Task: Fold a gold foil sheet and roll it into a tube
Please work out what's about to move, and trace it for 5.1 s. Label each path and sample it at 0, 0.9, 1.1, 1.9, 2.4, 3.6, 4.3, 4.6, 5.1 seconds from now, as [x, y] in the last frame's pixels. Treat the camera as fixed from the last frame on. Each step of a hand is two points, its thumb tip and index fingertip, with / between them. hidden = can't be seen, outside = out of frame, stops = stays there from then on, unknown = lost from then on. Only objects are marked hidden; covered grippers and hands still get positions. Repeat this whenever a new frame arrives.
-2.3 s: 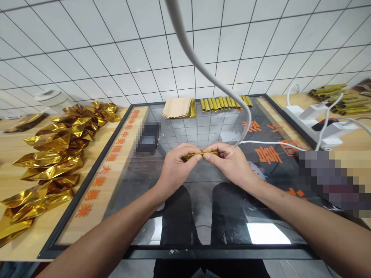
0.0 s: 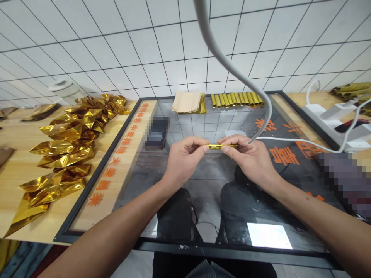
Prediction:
left hand: [209, 146]/[209, 147] [212, 153]/[217, 156] [210, 151]/[214, 155] [208, 148]/[209, 153] [210, 150]/[213, 154] [203, 146]/[207, 145] [211, 154]/[214, 158] [206, 148]/[209, 154] [205, 146]/[203, 150]
right hand: [222, 148]/[221, 148] [218, 152]/[218, 154] [219, 149]/[219, 151] [224, 143]/[221, 144] [220, 150]/[217, 146] [223, 146]/[222, 148] [216, 153]/[216, 157] [219, 149]/[220, 150] [225, 143]/[226, 146]

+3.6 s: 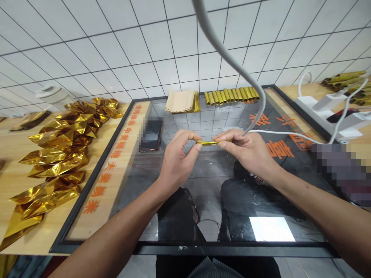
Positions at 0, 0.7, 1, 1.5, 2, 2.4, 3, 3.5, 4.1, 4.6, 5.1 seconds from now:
rolled gold foil tube: [209, 143] [212, 151] [209, 147] [210, 143] [210, 141] [208, 141] [210, 146] [209, 144] [208, 139] [208, 141] [206, 148]
left hand: [197, 145]/[201, 144] [205, 152]/[208, 157] [200, 147]/[204, 153] [200, 144]/[197, 149] [202, 142]/[197, 141] [206, 149]/[205, 139] [207, 150]/[212, 145] [207, 146]/[207, 143] [206, 144]/[200, 133] [205, 146]/[204, 141] [209, 150]/[211, 150]
right hand: [217, 143]/[216, 145] [211, 151]/[211, 155] [213, 147]/[215, 148] [219, 141]/[220, 143] [215, 146]/[215, 133] [216, 146]/[215, 132] [213, 149]/[211, 145] [215, 144]/[212, 142] [216, 143]/[214, 134] [216, 144]/[214, 138] [209, 151]/[209, 146]

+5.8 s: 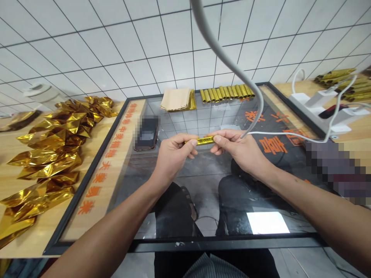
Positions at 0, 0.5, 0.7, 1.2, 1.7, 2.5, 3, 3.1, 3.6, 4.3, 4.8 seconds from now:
rolled gold foil tube: [205, 141] [203, 139] [203, 136] [203, 142] [204, 145] [207, 140] [210, 143] [212, 144] [209, 144] [199, 138] [207, 141]
left hand: [200, 141]/[200, 141] [195, 133]/[194, 136] [201, 140]/[195, 132] [203, 144]/[201, 142] [205, 147]/[205, 147] [200, 139]/[200, 140] [206, 150]/[207, 148] [207, 151]/[208, 152] [206, 152]/[207, 154] [204, 145]/[198, 133] [202, 148]/[197, 137]
right hand: [211, 137]/[208, 138] [209, 143]/[208, 130] [211, 138]/[210, 131] [208, 141]/[208, 139] [206, 145]/[206, 145] [208, 148]/[207, 134] [206, 150]/[205, 140] [206, 151]/[204, 142] [205, 152]/[203, 141] [206, 150]/[206, 143] [209, 147]/[208, 143]

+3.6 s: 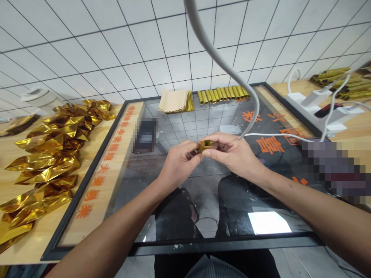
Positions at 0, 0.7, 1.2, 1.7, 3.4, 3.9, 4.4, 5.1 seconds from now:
rolled gold foil tube: [203, 146] [195, 140] [201, 142] [201, 142] [255, 91] stops
left hand: [204, 153]/[205, 155] [201, 146]/[195, 134] [200, 149]/[194, 138] [200, 148]/[196, 141] [201, 143]/[196, 138] [200, 145]/[196, 139] [198, 145]/[195, 139] [203, 146]/[198, 142]
right hand: [202, 153]/[200, 142] [204, 151]/[203, 144] [207, 148]/[205, 144] [207, 149]/[206, 142] [259, 96]/[263, 92] [259, 93]/[257, 90] [258, 90]/[256, 87] unknown

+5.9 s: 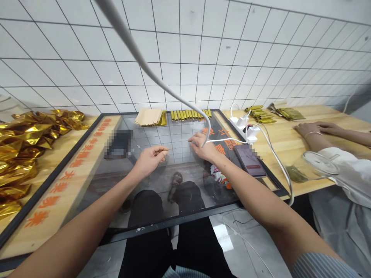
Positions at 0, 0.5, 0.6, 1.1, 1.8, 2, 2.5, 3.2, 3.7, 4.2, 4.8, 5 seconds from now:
beige-backed foil sheet: [150, 117] [150, 117] [150, 117] [150, 117] [150, 117] [149, 115] [147, 112] [169, 138] [174, 155] [172, 155] stops
left hand: [170, 152]/[168, 152] [170, 150]/[167, 151] [169, 149]/[166, 151] [168, 150]/[166, 152] [139, 122]/[133, 120] unknown
right hand: [193, 144]/[187, 143] [191, 143]/[187, 142] [190, 144]/[186, 143] [191, 144]/[186, 145] [191, 145]/[187, 145] [191, 145]/[187, 146] [191, 144]/[188, 146] [193, 132]/[188, 139] [183, 143]/[190, 146] stops

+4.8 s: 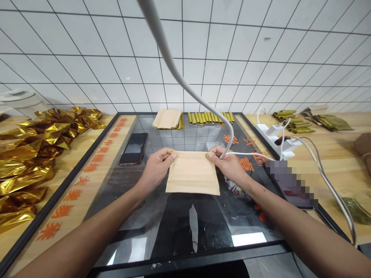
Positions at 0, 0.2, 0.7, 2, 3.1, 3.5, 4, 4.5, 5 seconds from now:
beige-backed foil sheet: [193, 172] [193, 171] [195, 170] [194, 176] [194, 175] [194, 177] [195, 176] [196, 176] [197, 182]
left hand: [180, 154]/[178, 157] [183, 157]/[180, 156] [182, 159]/[175, 164] [182, 159]/[177, 166] [180, 156]/[177, 165] [182, 159]/[180, 165] [184, 162]/[181, 165] [183, 160]/[181, 167] [185, 165]/[183, 171]
right hand: [207, 155]/[211, 160] [208, 153]/[212, 159] [210, 152]/[213, 159] [207, 157]/[211, 162] [206, 156]/[212, 162] [204, 158]/[208, 163] [205, 158]/[208, 163] [205, 157]/[208, 162] [201, 166]/[202, 161]

